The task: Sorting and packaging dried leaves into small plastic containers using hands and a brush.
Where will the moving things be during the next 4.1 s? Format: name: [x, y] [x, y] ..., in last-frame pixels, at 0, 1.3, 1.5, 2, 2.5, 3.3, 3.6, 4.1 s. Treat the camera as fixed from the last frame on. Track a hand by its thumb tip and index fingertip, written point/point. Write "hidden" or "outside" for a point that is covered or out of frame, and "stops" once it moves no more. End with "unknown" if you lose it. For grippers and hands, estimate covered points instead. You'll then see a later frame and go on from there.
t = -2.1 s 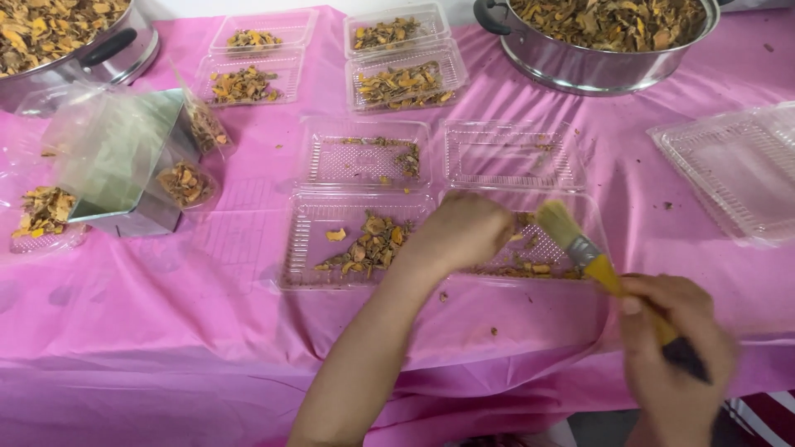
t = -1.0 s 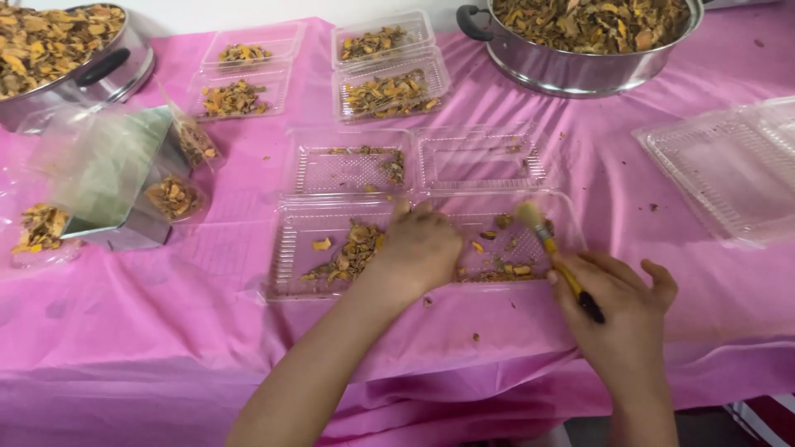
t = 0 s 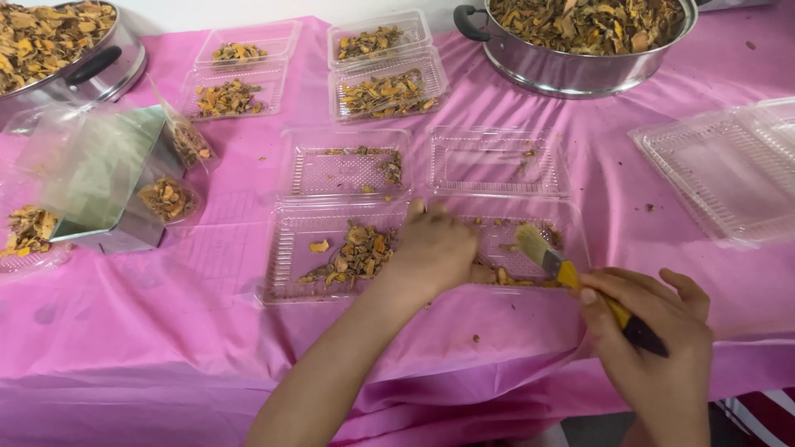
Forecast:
yellow-handled paintbrush: [578, 282] [555, 281] [534, 282] [590, 269] [596, 272] [601, 277] [598, 277] [609, 285]
small dried leaf piece: hidden [489, 194] [473, 188] hidden hidden hidden hidden hidden
left hand: [493, 283]/[457, 260] [484, 191]/[493, 192] [462, 188]/[473, 182] [490, 270]/[479, 237] [492, 251]/[487, 258] [491, 217]/[503, 211] [391, 163]/[397, 168] [502, 271]/[494, 230]
right hand: [583, 299]/[583, 282] [567, 298]/[565, 287] [546, 295]/[543, 280] [607, 284]/[609, 273] [613, 285]/[616, 277] [618, 289]/[621, 281] [614, 291]/[619, 281] [623, 295]/[629, 285]

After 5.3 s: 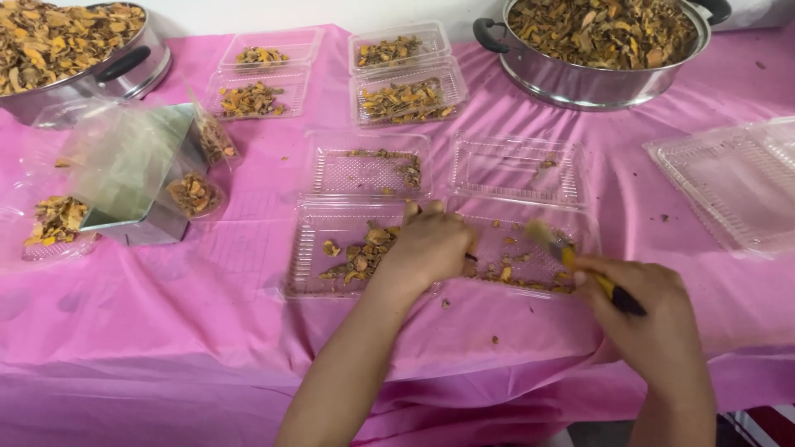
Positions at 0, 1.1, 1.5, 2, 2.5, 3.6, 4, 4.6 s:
yellow-handled paintbrush: [581, 266] [631, 299] [631, 291] [565, 299] [645, 284] [620, 270] [550, 281] [632, 273]
left hand: [455, 265]/[454, 264] [486, 225]/[497, 219] [473, 235]/[455, 228] [492, 275]/[495, 268] [524, 240]/[510, 253] [393, 226]/[407, 228] [485, 280]/[461, 266] [453, 241]/[468, 240]
right hand: [577, 283]/[570, 264] [640, 308]/[638, 294] [641, 303]/[641, 289] [572, 316]/[568, 297] [661, 290]/[665, 282] [632, 284]/[639, 268] [561, 295]/[554, 274] [634, 278]/[628, 269]

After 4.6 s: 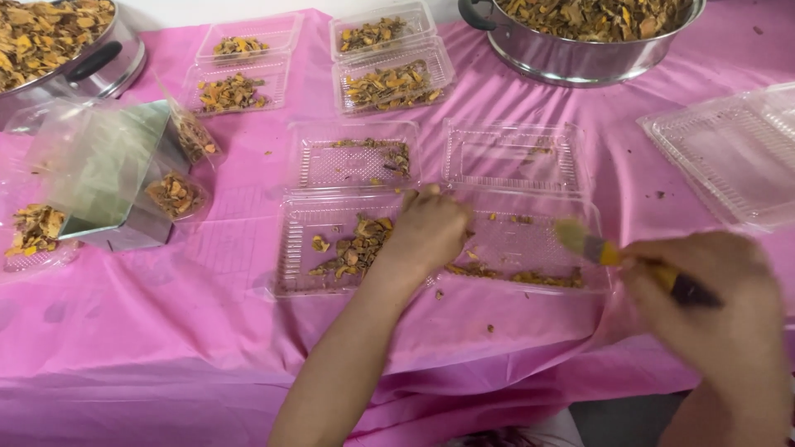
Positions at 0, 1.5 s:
yellow-handled paintbrush: [626, 261] [562, 235]
left hand: [444, 234]/[460, 232] [485, 283]/[483, 254]
right hand: [628, 265]/[622, 257] [551, 210]/[556, 241]

